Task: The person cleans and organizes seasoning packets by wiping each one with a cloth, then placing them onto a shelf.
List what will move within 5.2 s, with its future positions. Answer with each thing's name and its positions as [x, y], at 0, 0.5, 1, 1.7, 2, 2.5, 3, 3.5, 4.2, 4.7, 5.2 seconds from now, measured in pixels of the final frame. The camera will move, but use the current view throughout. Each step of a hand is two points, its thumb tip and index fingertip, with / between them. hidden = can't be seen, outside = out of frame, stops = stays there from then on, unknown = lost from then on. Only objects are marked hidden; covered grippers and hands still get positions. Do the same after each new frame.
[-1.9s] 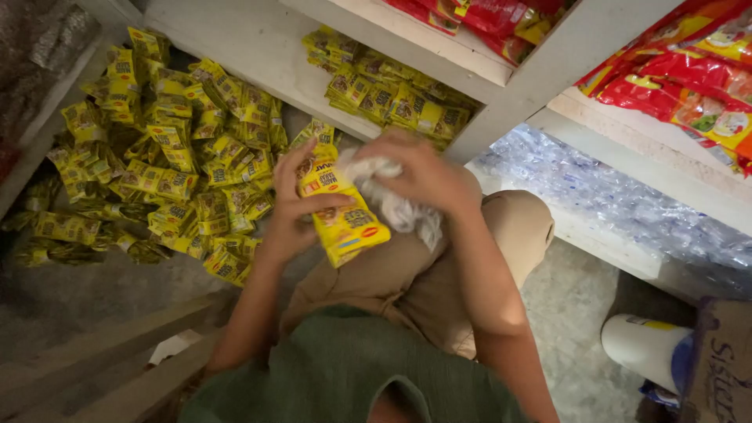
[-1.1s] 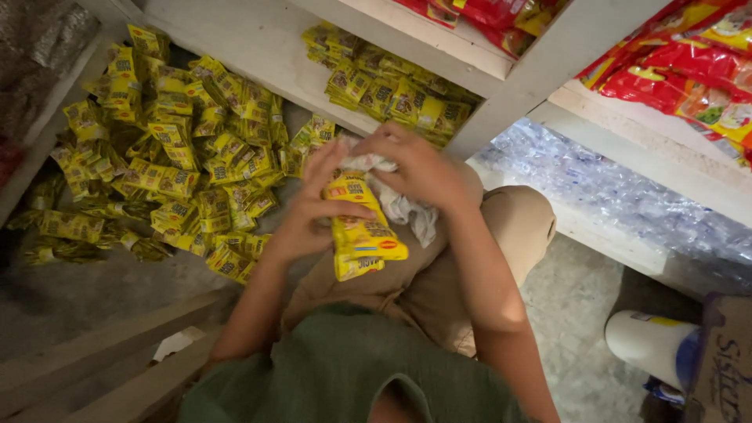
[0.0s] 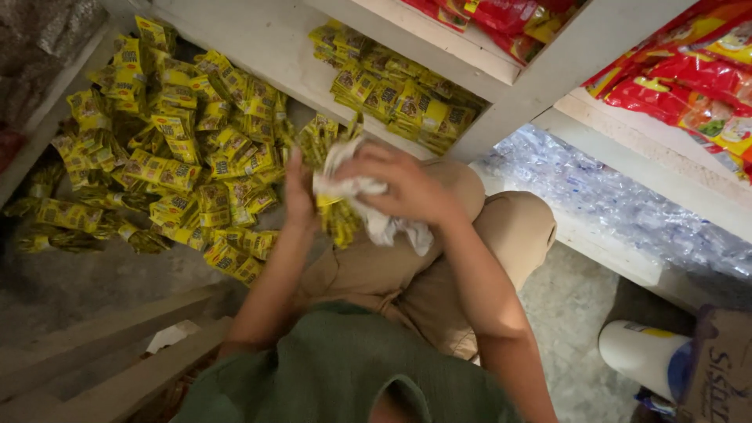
white cloth: [370, 197] [372, 208] [383, 193] [383, 171] [372, 183] [364, 211] [353, 187] [364, 173] [372, 177] [370, 183] [379, 165]
bundle of yellow seasoning packets: [331, 182] [341, 178] [337, 174] [347, 191] [345, 201] [329, 176] [308, 152] [307, 144] [312, 145] [314, 152] [302, 146]
left hand: [290, 153]/[305, 149] [313, 152]/[350, 156] [321, 159]/[342, 160] [333, 156]/[350, 159] [326, 161]/[351, 166] [308, 153]/[324, 144] [311, 147]/[320, 135] [297, 147]/[311, 127] [302, 151]/[320, 133] [302, 159]/[321, 140] [290, 155]/[307, 133]
right hand: [357, 198]/[336, 177] [364, 209]/[339, 193] [379, 192]/[353, 172] [371, 163]/[361, 134] [361, 176]/[348, 151] [362, 219]/[338, 207] [343, 183]/[346, 154] [362, 155]/[366, 126] [370, 157]/[372, 137] [366, 169]/[359, 150] [385, 150]/[385, 124]

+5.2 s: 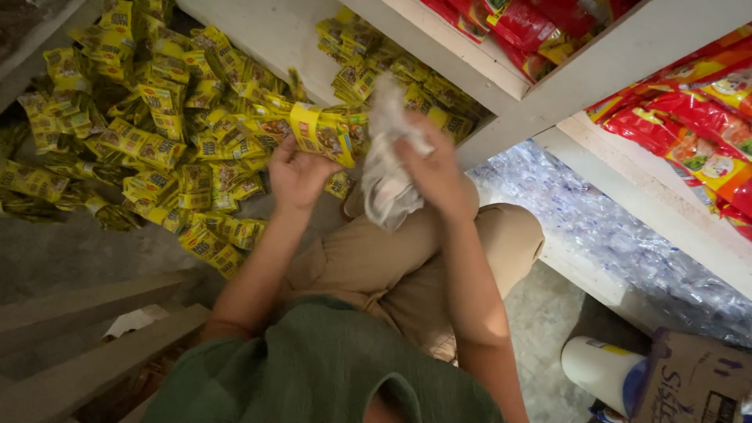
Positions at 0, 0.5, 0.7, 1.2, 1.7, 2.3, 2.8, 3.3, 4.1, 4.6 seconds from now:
white cloth: [389, 159] [385, 179] [398, 183] [390, 131] [393, 163] [398, 184] [405, 187] [406, 166] [384, 174] [411, 169]
bundle of yellow seasoning packets: [308, 129] [311, 131] [325, 144] [350, 182] [362, 170] [372, 193] [381, 192] [415, 195] [393, 203] [407, 201]
left hand: [295, 137]/[315, 117] [295, 139]/[312, 124] [296, 144]/[317, 126] [334, 164]/[351, 160] [355, 194]/[319, 125] [359, 201]/[355, 199] [364, 208]/[367, 196] [373, 213]/[374, 193] [375, 202]/[367, 153] [381, 205]/[373, 148]
right hand: [397, 144]/[400, 118] [382, 168]/[373, 147] [401, 163]/[391, 142] [406, 149]/[394, 113] [403, 173]/[391, 159] [421, 191]/[402, 178] [427, 196]/[412, 181] [418, 190]/[408, 172] [399, 201]/[389, 178] [415, 183]/[405, 163]

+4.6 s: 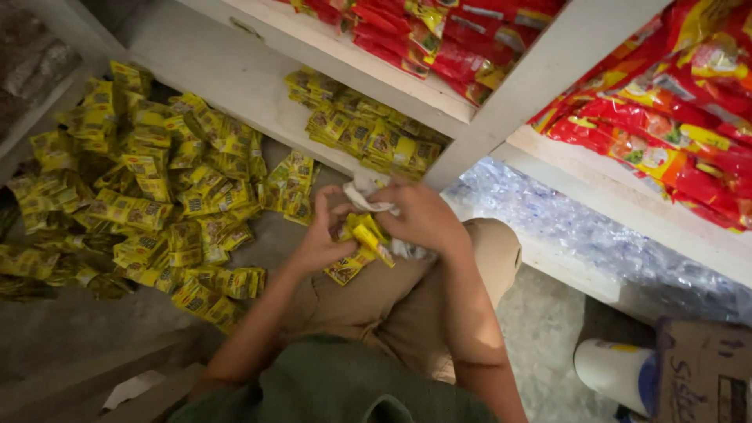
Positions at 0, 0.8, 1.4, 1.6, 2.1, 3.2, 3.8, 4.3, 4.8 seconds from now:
white cloth: [376, 206] [403, 228] [398, 223] [395, 216] [389, 199] [384, 190] [403, 165] [387, 110] [246, 127]
bundle of yellow seasoning packets: [361, 241] [324, 234] [300, 193] [260, 139] [233, 70] [229, 93] stops
bundle of yellow seasoning packets: hidden hidden hidden hidden hidden [211, 127] [200, 181] [237, 159] [266, 173]
left hand: [355, 242]/[341, 190] [339, 237]/[307, 196] [311, 204]/[316, 207] [283, 164]/[294, 161] [276, 99]/[257, 115] [235, 145]/[211, 128] [191, 178]/[184, 182] [232, 203]/[220, 170] [252, 220]/[232, 217]
right hand: [382, 218]/[370, 201] [397, 223]/[394, 212] [396, 220]/[388, 206] [394, 213]/[383, 196] [392, 197]/[379, 180] [383, 187]/[375, 169] [410, 151]/[403, 129] [394, 81]/[396, 82] [237, 134]/[235, 111]

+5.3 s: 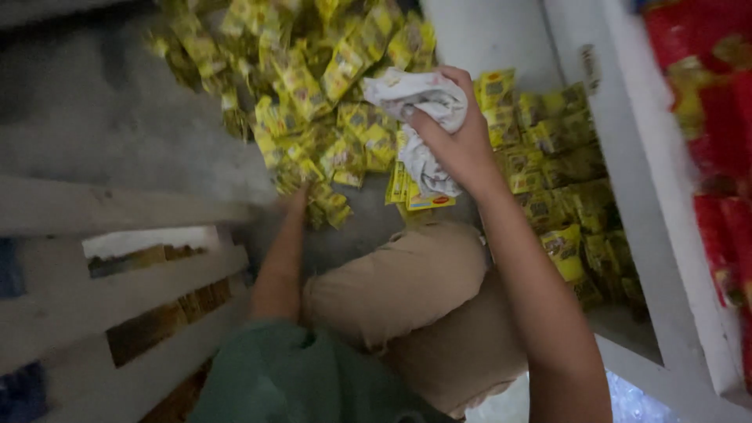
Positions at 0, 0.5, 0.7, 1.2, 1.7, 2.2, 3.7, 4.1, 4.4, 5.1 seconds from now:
white cloth: [423, 118] [445, 117] [453, 110] [445, 116] [432, 90] [374, 108] [333, 78] [347, 65] [354, 56] [277, 116]
bundle of yellow seasoning packets: [419, 170] [425, 173] [436, 166] [430, 158] [396, 114] [344, 91] [353, 103] [349, 123] [310, 112] [318, 144]
bundle of yellow seasoning packets: [300, 182] [315, 182] [319, 159] [301, 128] hidden hidden hidden hidden hidden hidden
left hand: [310, 169]/[289, 174] [295, 163]/[310, 162] [293, 135]/[309, 135] [276, 103]/[302, 100] [331, 83]/[339, 90] [274, 130]/[268, 107] [206, 240]/[191, 239] [329, 70]/[326, 61] [255, 84]/[263, 64] [284, 107]/[304, 99]
right hand: [412, 114]/[433, 68] [438, 108]/[464, 63] [447, 110]/[462, 73] [440, 107]/[457, 69] [428, 70]/[424, 51] [327, 87]/[380, 66] [318, 84]/[343, 50] [341, 46]/[346, 36] [347, 43]/[371, 25] [301, 140]/[307, 117]

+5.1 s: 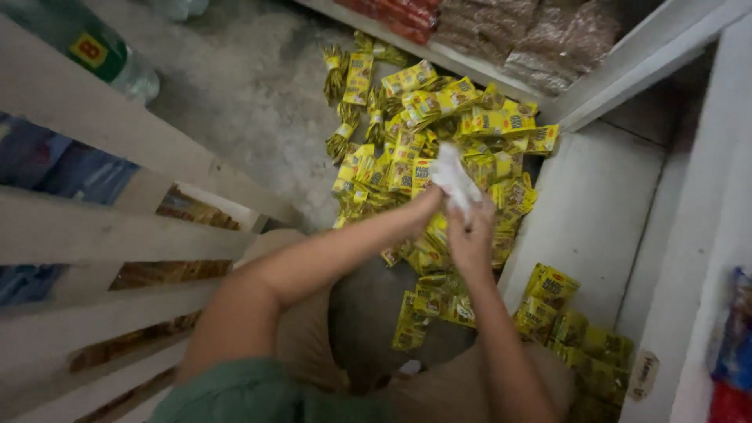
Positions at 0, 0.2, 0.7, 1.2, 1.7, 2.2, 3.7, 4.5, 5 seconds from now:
white cloth: [454, 182] [473, 172] [505, 189] [491, 197] [497, 218] [491, 231] [519, 227] [500, 229] [489, 246]
bundle of yellow seasoning packets: [447, 217] [460, 217] [477, 221] [450, 231] [453, 228] [447, 232] [464, 245] [445, 230] [448, 229]
left hand: [453, 180]/[462, 185] [468, 184]/[476, 193] [482, 176]/[496, 190] [459, 186]/[460, 193] [465, 225]/[464, 217] [435, 250]/[454, 204] [490, 250]/[473, 235] [472, 245]/[472, 185] [451, 256]/[485, 194]
right hand: [458, 207]/[467, 197] [478, 207]/[492, 195] [498, 220]/[502, 209] [479, 219]/[490, 197] [488, 224]/[498, 200] [477, 243]/[487, 225] [528, 233]/[527, 222] [487, 245]/[496, 225] [479, 253]/[472, 239]

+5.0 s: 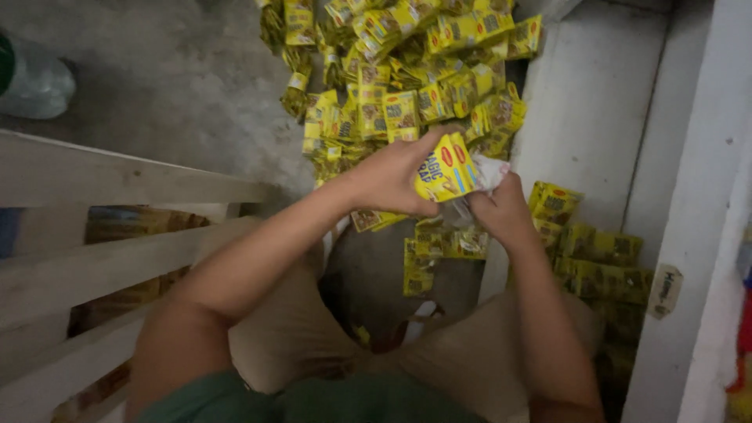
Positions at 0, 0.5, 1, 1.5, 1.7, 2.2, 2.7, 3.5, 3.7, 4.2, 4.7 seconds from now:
white cloth: [482, 179] [486, 177] [475, 171] [463, 200] [461, 193] [490, 179] [459, 174] [464, 174] [486, 166] [464, 183] [459, 196]
bundle of yellow seasoning packets: [423, 182] [418, 174] [421, 180] [409, 187] [405, 181] [425, 173] [421, 188] [427, 192] [431, 182] [419, 158] [409, 160]
left hand: [434, 212]/[458, 126] [430, 211]/[446, 128] [433, 217]/[435, 134] [413, 214]/[435, 141] [410, 209]/[435, 133] [442, 147]/[427, 139] [444, 137]/[425, 136] [443, 134]/[446, 150] [440, 139]/[459, 165] [419, 114]/[440, 140] [418, 116]/[433, 136]
right hand: [472, 190]/[461, 175] [472, 186]/[477, 171] [469, 178]/[464, 165] [461, 198]/[456, 193] [458, 200]/[452, 193] [475, 191]/[487, 171] [442, 212]/[463, 177] [462, 204]/[446, 167] [469, 191]/[473, 149] [457, 199]/[455, 183] [443, 218]/[443, 198]

